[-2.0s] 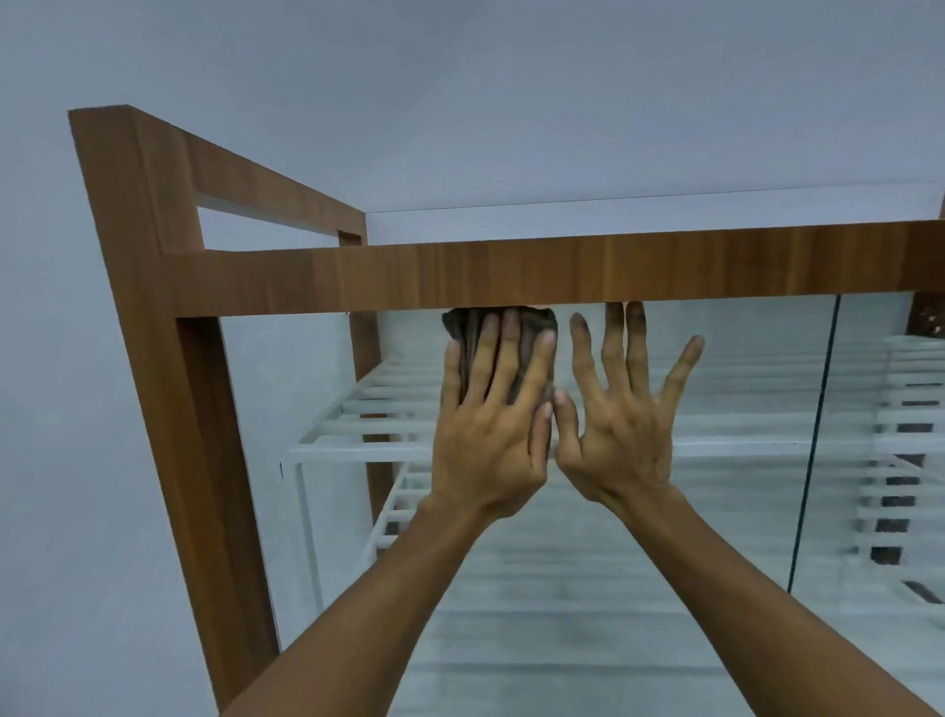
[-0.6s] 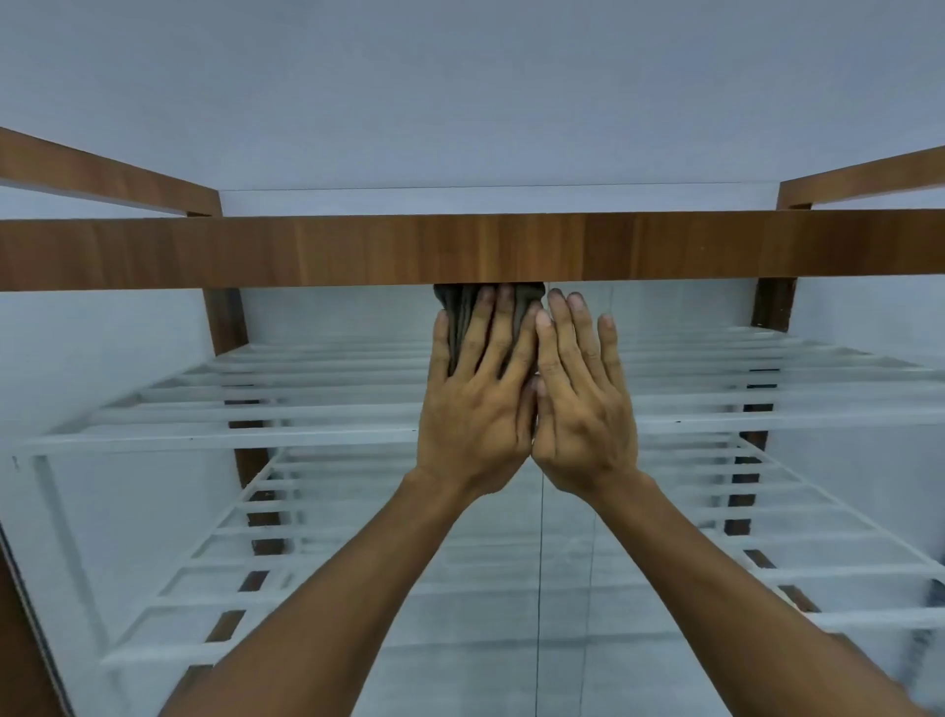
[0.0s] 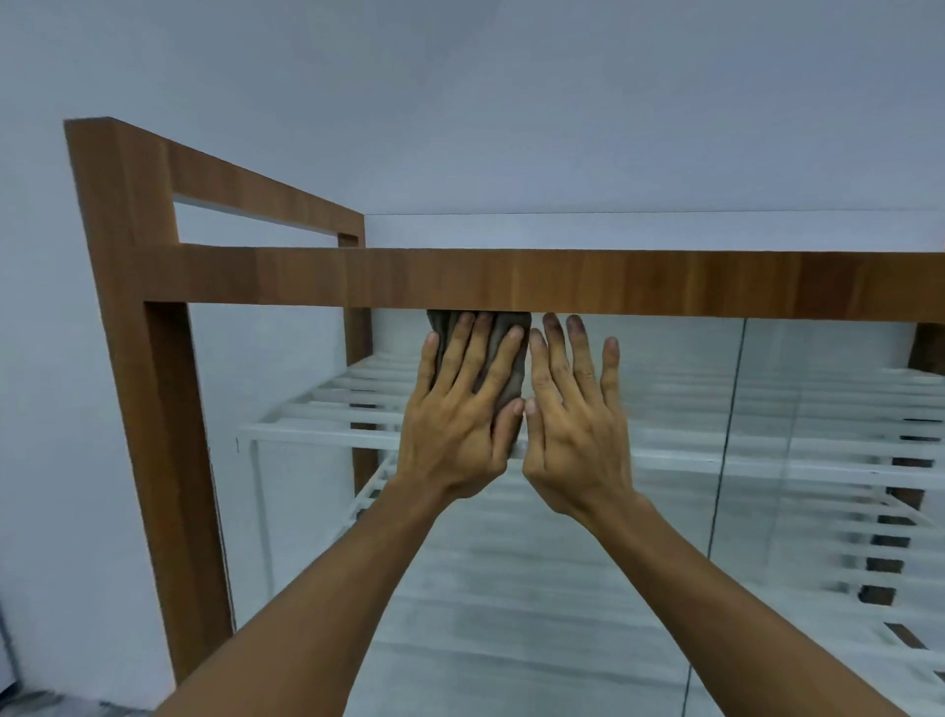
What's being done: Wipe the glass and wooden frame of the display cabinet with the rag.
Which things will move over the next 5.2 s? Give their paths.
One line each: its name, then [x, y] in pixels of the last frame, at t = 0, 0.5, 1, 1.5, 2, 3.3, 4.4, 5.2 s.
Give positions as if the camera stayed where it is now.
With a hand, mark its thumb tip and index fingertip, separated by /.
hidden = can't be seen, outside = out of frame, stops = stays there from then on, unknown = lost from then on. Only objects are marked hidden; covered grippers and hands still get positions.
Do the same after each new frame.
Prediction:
dark gray rag: [481, 346] [261, 344] [243, 397] [301, 374] [287, 404] [673, 428] [294, 434] [240, 500]
left hand: [514, 391]/[505, 324] [302, 375]/[271, 313] [297, 413]/[254, 365] [342, 410]/[320, 350] [341, 422]/[300, 372] [710, 484]/[710, 417] [331, 471]/[313, 414] [283, 518]/[244, 465]
right hand: [534, 389]/[544, 324] [379, 395]/[381, 328] [378, 397]/[382, 328] [376, 407]/[383, 342] [428, 437]/[422, 382] [734, 484]/[762, 424] [338, 469]/[347, 411] [319, 494]/[325, 432]

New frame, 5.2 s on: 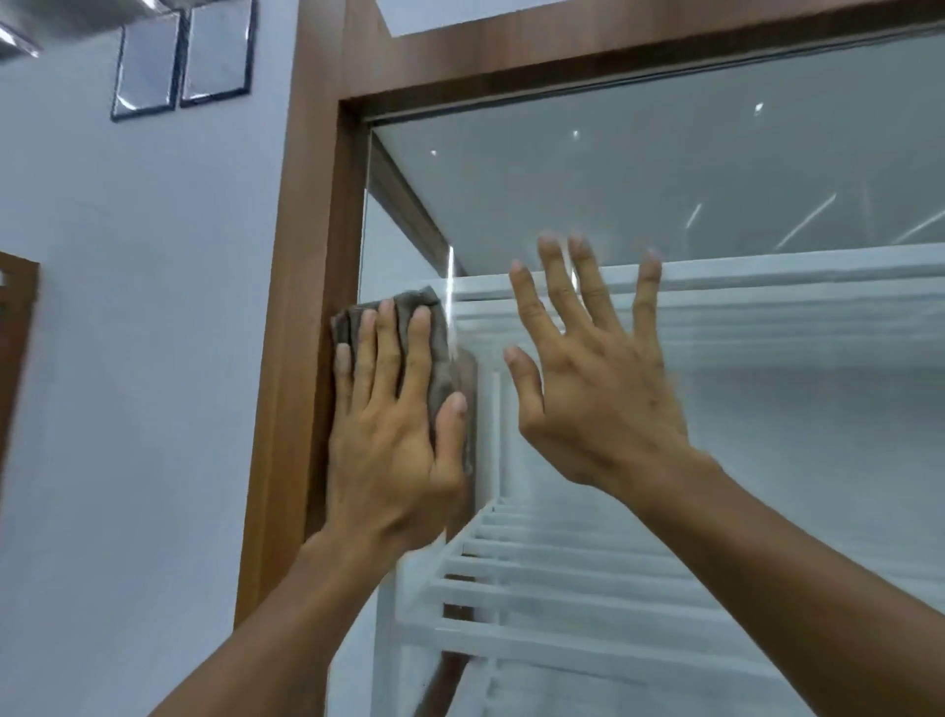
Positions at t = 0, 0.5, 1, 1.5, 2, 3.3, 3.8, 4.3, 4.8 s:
dark gray rag: [399, 355] [521, 311] [819, 343] outside outside [508, 501] [662, 510] [793, 497] outside
left hand: [452, 390]/[411, 304] [595, 347]/[545, 251] [898, 412]/[867, 295] outside outside [554, 570]/[533, 453] [710, 592]/[715, 472] [847, 569]/[840, 444] outside
right hand: [513, 343]/[524, 261] [739, 413]/[736, 318] [932, 439]/[897, 320] outside outside [570, 542]/[575, 424] [772, 540]/[778, 431] outside outside

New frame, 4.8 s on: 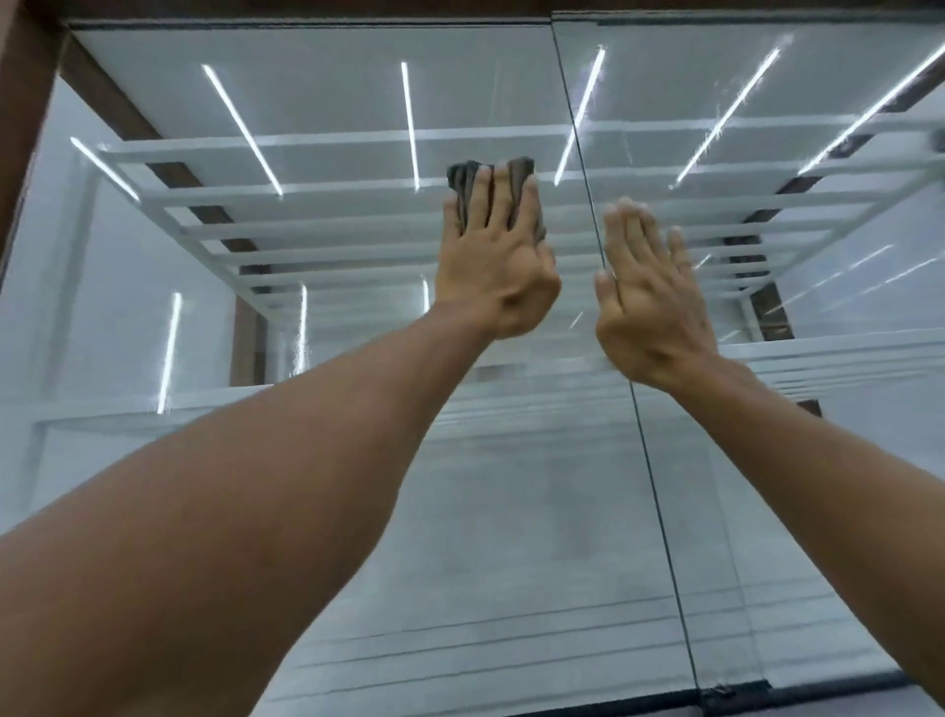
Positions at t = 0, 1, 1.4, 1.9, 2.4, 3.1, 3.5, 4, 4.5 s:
dark gray rag: [495, 198] [193, 281] [22, 336] [266, 344] [470, 276] [388, 347] [174, 370] [62, 484] [372, 421]
left hand: [542, 236]/[523, 170] [234, 328]/[230, 250] [102, 361]/[63, 287] [312, 398]/[302, 311] [519, 318]/[500, 245] [418, 404]/[418, 327] [214, 416]/[207, 334] [144, 518]/[101, 434] [410, 487]/[410, 399]
right hand: [605, 270]/[612, 204] [243, 330]/[278, 258] [212, 358]/[234, 277] [349, 361]/[342, 294] [572, 338]/[569, 263] [434, 373]/[453, 301] [219, 398]/[247, 320] [237, 485]/[232, 401] [488, 421]/[475, 349]

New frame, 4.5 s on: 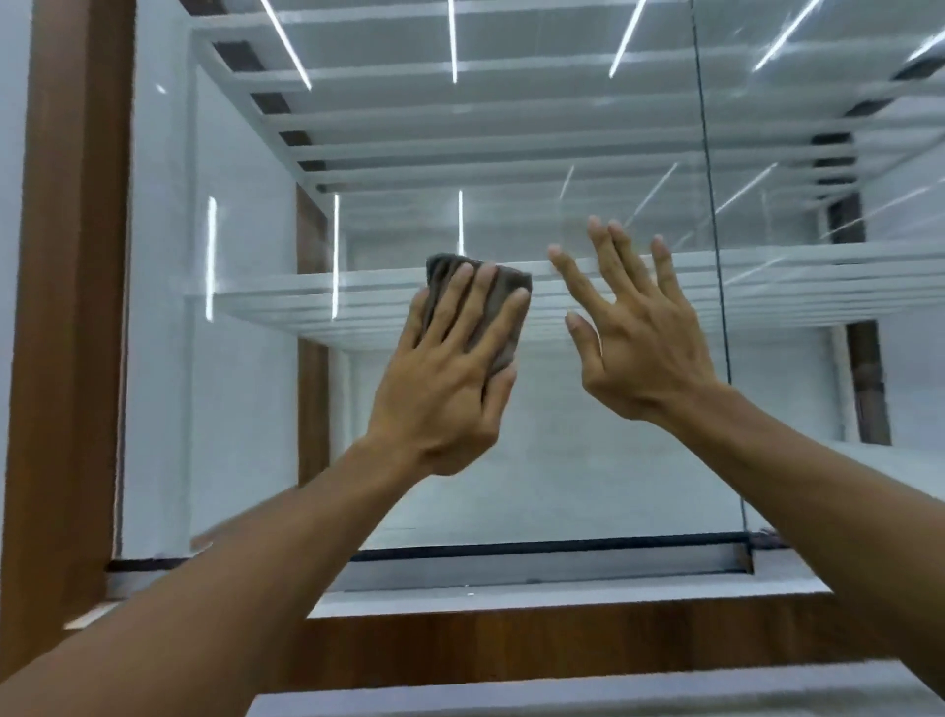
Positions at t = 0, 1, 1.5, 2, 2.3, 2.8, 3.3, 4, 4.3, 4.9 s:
dark gray rag: [472, 306] [440, 317] [180, 370] [454, 351] [564, 322] [624, 413] [501, 506] [252, 494] [224, 433] [307, 291]
left hand: [506, 365]/[506, 288] [477, 371]/[473, 295] [229, 396]/[198, 324] [513, 390]/[484, 315] [624, 366]/[604, 285] [664, 481]/[670, 398] [501, 560]/[550, 516] [233, 563]/[289, 491] [264, 471]/[246, 394] [351, 321]/[318, 252]
right hand: [576, 311]/[567, 243] [497, 356]/[510, 280] [326, 401]/[322, 317] [540, 401]/[533, 326] [666, 383]/[673, 306] [675, 445]/[712, 369] [527, 473]/[515, 397] [313, 501]/[307, 414] [323, 494]/[314, 408] [378, 297]/[371, 229]

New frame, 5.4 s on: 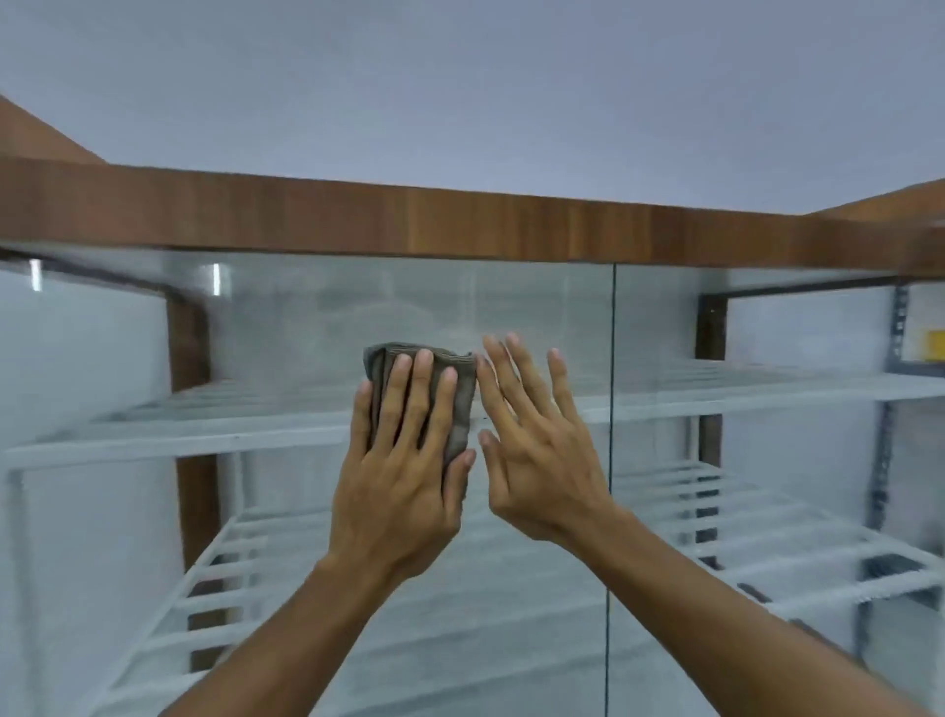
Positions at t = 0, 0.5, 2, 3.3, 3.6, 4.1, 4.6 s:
dark gray rag: [419, 399] [567, 306] [678, 311] [930, 310] outside outside [919, 322]
left hand: [461, 442]/[436, 367] [595, 331]/[574, 284] [725, 329]/[687, 278] outside outside outside [944, 359]/[940, 312]
right hand: [491, 427]/[490, 350] [644, 355]/[638, 292] [741, 343]/[742, 289] outside outside outside outside

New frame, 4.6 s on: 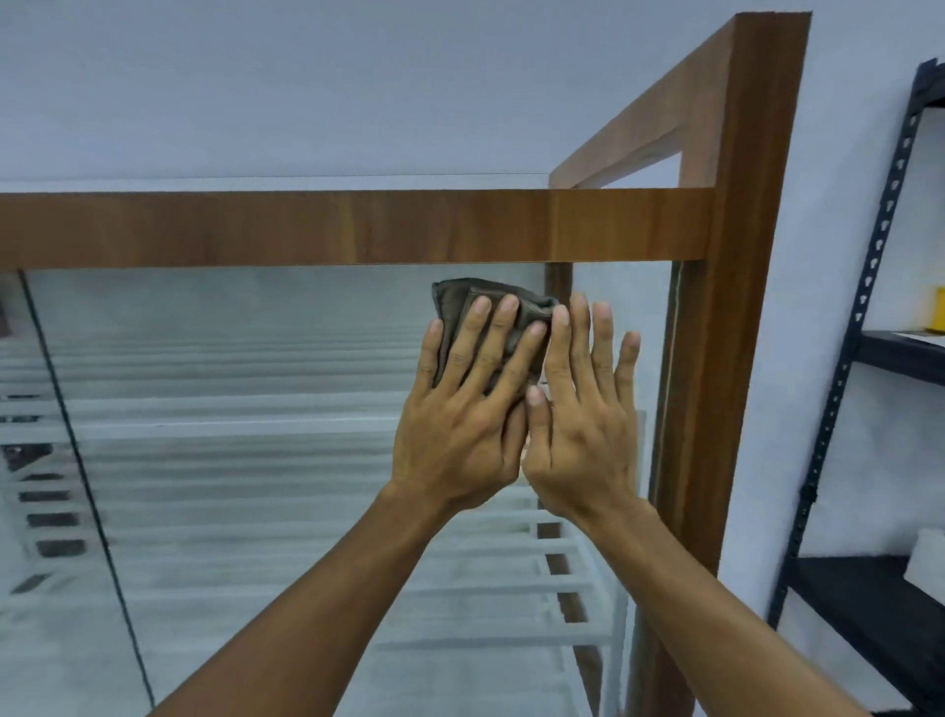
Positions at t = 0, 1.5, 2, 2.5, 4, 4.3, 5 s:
dark gray rag: [489, 331] [56, 354] [266, 364] [471, 398] [312, 427] [177, 434] [108, 466]
left hand: [523, 387]/[525, 316] [128, 387]/[84, 319] [344, 398]/[314, 334] [514, 439]/[502, 376] [359, 457]/[337, 399] [229, 462]/[197, 402] [176, 479]/[126, 433]
right hand: [542, 376]/[574, 307] [219, 434]/[209, 370] [405, 407]/[409, 346] [578, 398]/[573, 337] [376, 453]/[387, 388] [249, 459]/[254, 397] [258, 469]/[261, 412]

